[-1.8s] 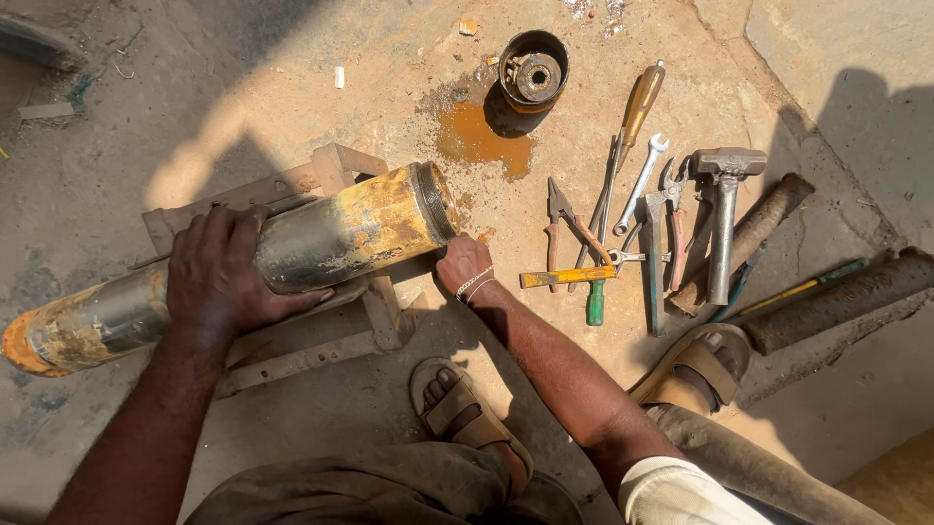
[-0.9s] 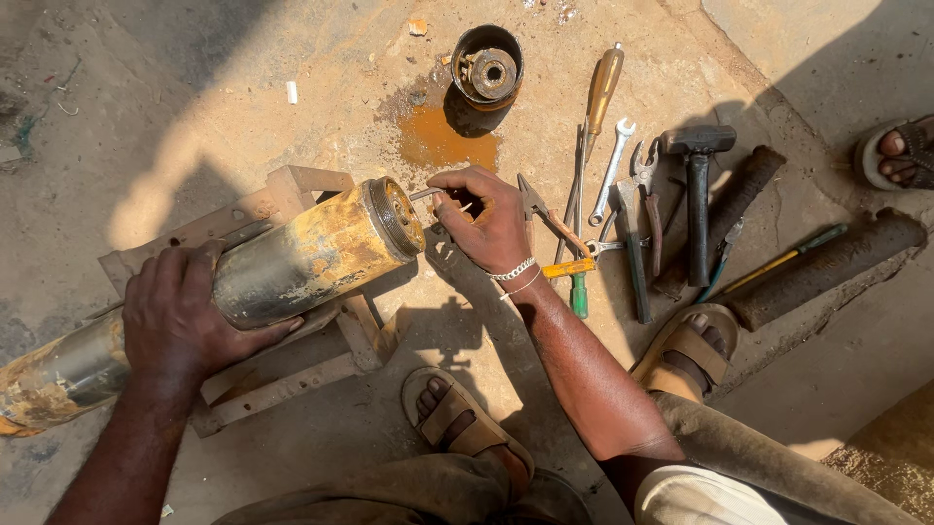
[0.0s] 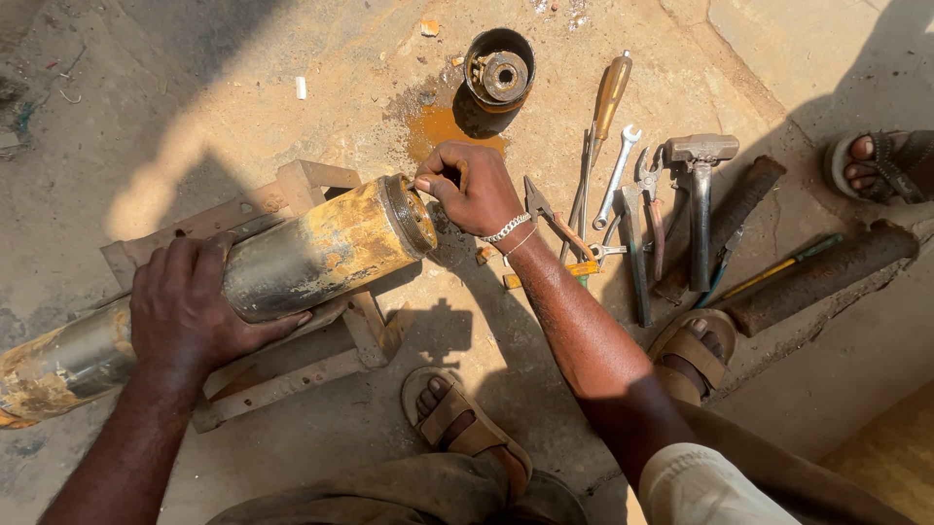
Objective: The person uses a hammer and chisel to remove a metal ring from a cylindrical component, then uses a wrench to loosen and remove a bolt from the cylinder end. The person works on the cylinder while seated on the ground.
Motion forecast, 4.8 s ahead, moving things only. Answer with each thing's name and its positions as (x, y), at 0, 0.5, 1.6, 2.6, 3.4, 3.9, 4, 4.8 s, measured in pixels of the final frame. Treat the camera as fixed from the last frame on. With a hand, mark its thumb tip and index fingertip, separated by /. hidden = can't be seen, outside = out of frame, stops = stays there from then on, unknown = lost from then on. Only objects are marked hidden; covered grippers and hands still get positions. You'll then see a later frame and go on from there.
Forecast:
L-shaped hex key: (442, 190) (456, 214) (485, 203) (475, 170) (443, 185) (414, 138) (436, 193) (445, 198)
left hand: (300, 328)/(224, 247) (306, 330)/(229, 242) (327, 313)/(255, 218) (325, 319)/(253, 224) (310, 323)/(237, 234) (303, 325)/(226, 242) stops
right hand: (420, 181)/(426, 179) (427, 177)/(436, 180) (457, 156)/(463, 161) (471, 144)/(467, 181) (468, 173)/(460, 140) (482, 159)/(429, 153) (488, 166)/(432, 169) (482, 167)/(423, 159)

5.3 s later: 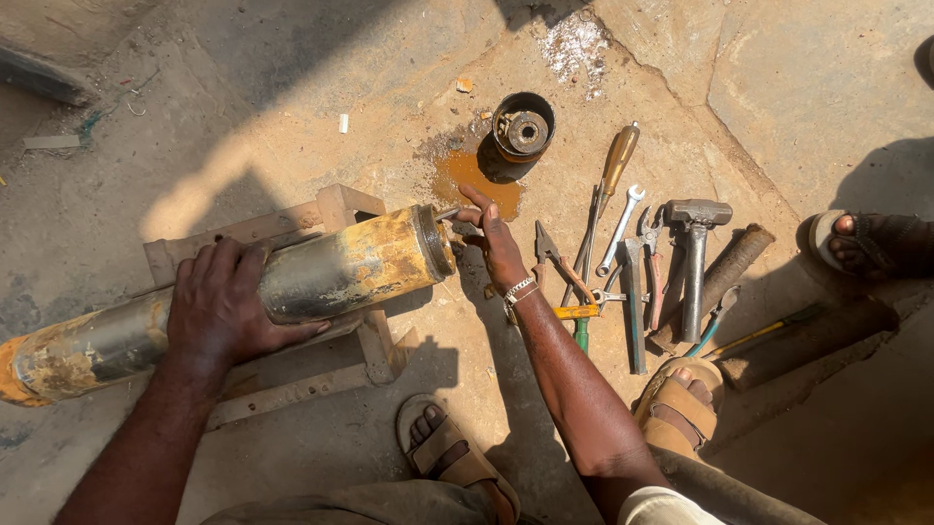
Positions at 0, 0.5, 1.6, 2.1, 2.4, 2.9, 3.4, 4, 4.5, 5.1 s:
L-shaped hex key: (454, 213) (450, 183) (442, 174) (455, 214) (452, 199) (457, 217) (466, 217) (473, 217) stops
right hand: (492, 201)/(457, 185) (491, 206)/(450, 192) (458, 204)/(439, 181) (476, 235)/(460, 229) (462, 190)/(440, 182) (465, 231)/(463, 237) (441, 217)/(447, 223) (449, 218)/(451, 222) (448, 215)/(450, 213) (446, 217)/(451, 212)

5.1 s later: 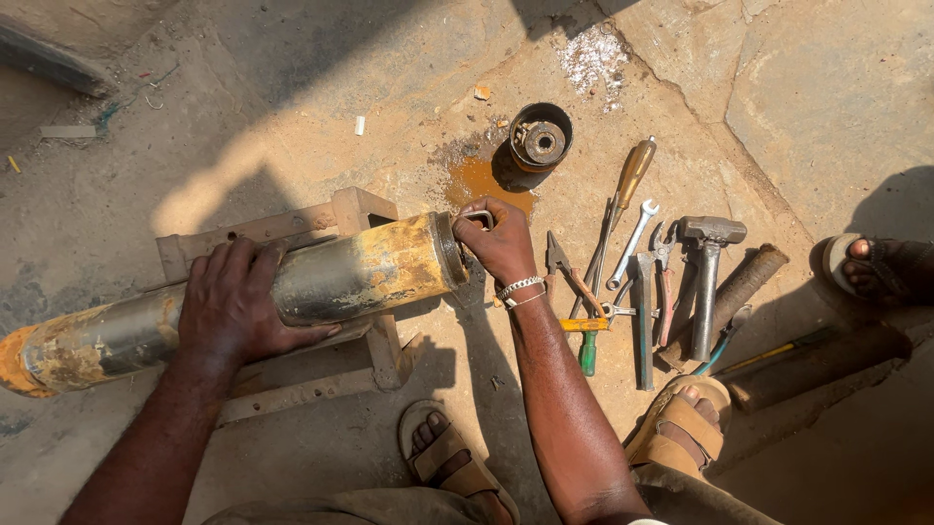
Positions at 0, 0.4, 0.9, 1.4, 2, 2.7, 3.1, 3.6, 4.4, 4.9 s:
L-shaped hex key: (485, 217) (489, 219) (507, 199) (491, 196) (503, 208) (490, 207) (493, 204) (496, 209) (503, 202) (570, 154)
small dark bolt: hidden hidden hidden hidden hidden (451, 217) (451, 219) (454, 218) (456, 216) (522, 148)
left hand: (328, 342)/(272, 251) (329, 341)/(274, 253) (344, 328)/(293, 232) (338, 330)/(286, 232) (324, 335)/(270, 243) (326, 335)/(270, 243) (324, 337)/(269, 244) (329, 334)/(270, 242) stops
right hand: (459, 224)/(464, 219) (460, 225)/(466, 219) (479, 208)/(488, 199) (463, 207)/(470, 203) (501, 189)/(501, 176) (501, 197)/(503, 193) (488, 202)/(501, 192) (472, 212)/(476, 202) (482, 208)/(492, 188) (547, 147)/(555, 138)

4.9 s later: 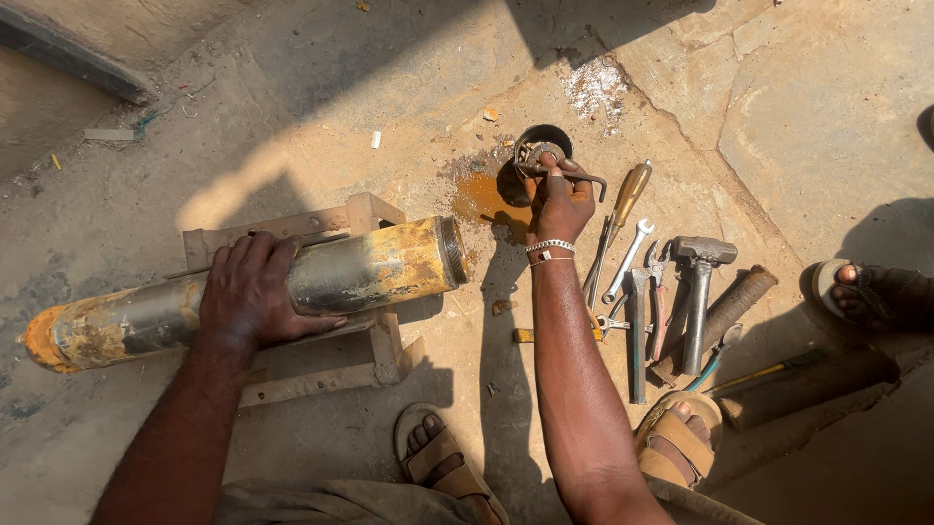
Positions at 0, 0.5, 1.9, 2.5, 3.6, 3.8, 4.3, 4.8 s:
L-shaped hex key: (572, 175) (560, 142) (487, 265) (495, 267) (500, 264) (498, 261) (497, 263) (504, 260)
small dark bolt: (527, 168) (546, 162) (558, 166) stops
right hand: (551, 168)/(558, 160) (555, 149)/(561, 151) (489, 257)/(494, 252) (494, 260)/(492, 260) (480, 268)/(486, 251) (483, 272)/(485, 252) (480, 270)/(482, 252) (493, 267)/(501, 240)

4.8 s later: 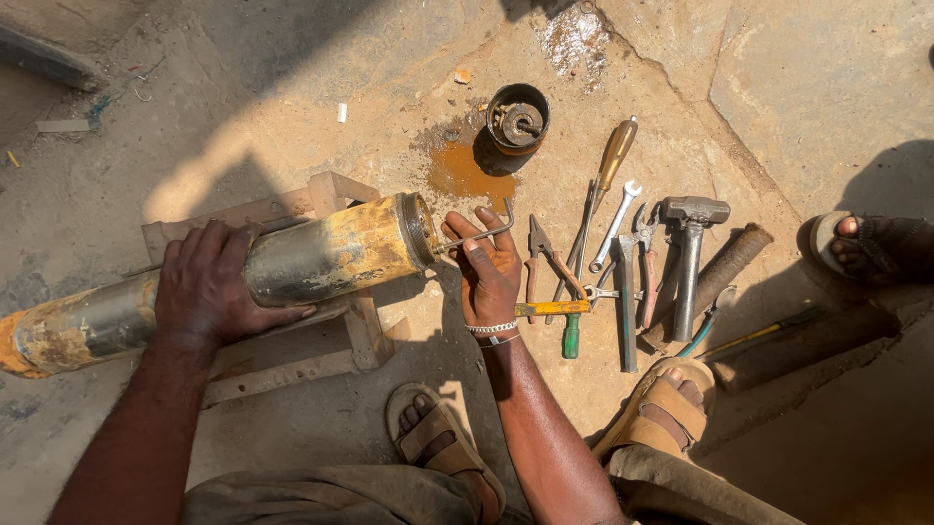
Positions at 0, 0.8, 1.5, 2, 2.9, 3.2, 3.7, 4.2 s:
rusty yellow metal cylinder: (217, 287) (215, 288) (215, 288) (216, 287) (275, 258) (345, 225) (345, 218) (303, 227)
L-shaped hex key: (483, 233) (553, 113) (502, 120) (435, 227) (459, 215) hidden hidden hidden
small dark bolt: (445, 246) (514, 121) (500, 139) (515, 114) stops
left hand: (305, 325)/(249, 236) (305, 324)/(250, 235) (305, 326)/(250, 241) (299, 326)/(243, 243) (319, 297)/(274, 220) (337, 260)/(297, 182) (343, 269)/(301, 187) (338, 272)/(293, 193)
right hand: (471, 241)/(479, 212) (542, 108)/(546, 103) (503, 155)/(511, 121) (440, 230)/(441, 224) (448, 211)/(454, 219) (456, 196)/(463, 205) (467, 186)/(479, 202) (464, 182)/(479, 220)

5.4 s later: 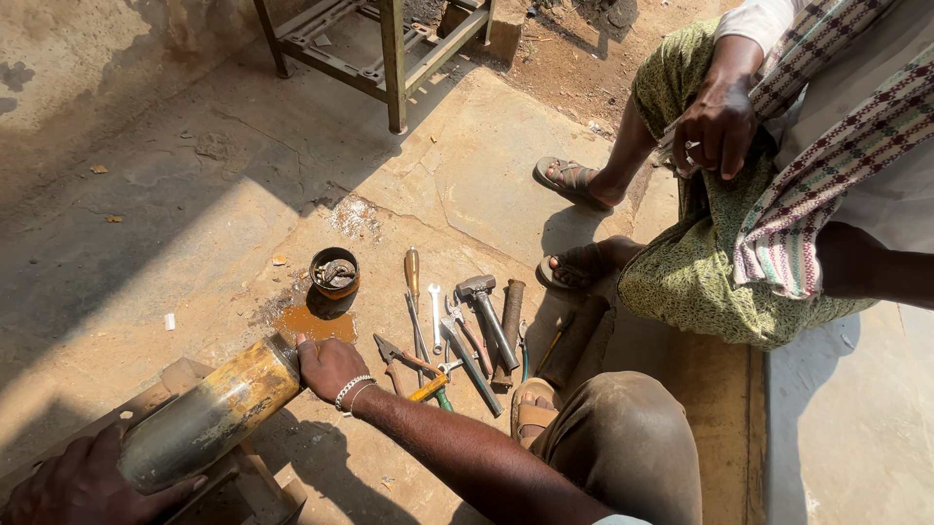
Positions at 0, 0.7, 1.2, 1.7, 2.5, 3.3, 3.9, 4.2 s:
rusty yellow metal cylinder: (139, 452) outside outside outside outside stops
L-shaped hex key: hidden hidden hidden hidden (313, 328) (324, 360) (321, 366) (293, 333)
left hand: (188, 482)/(113, 423) (212, 488)/(129, 414) (213, 490)/(130, 408) (215, 484)/(133, 409) (210, 507)/(125, 428) (202, 506)/(112, 435) (193, 516)/(107, 443) (193, 516)/(103, 443)
right hand: (301, 338)/(322, 375) (322, 330)/(342, 360) (326, 328)/(347, 356) (332, 326)/(350, 356) (320, 280)/(299, 303) (360, 362)/(348, 385) (354, 368)/(311, 377) (312, 322)/(285, 321)

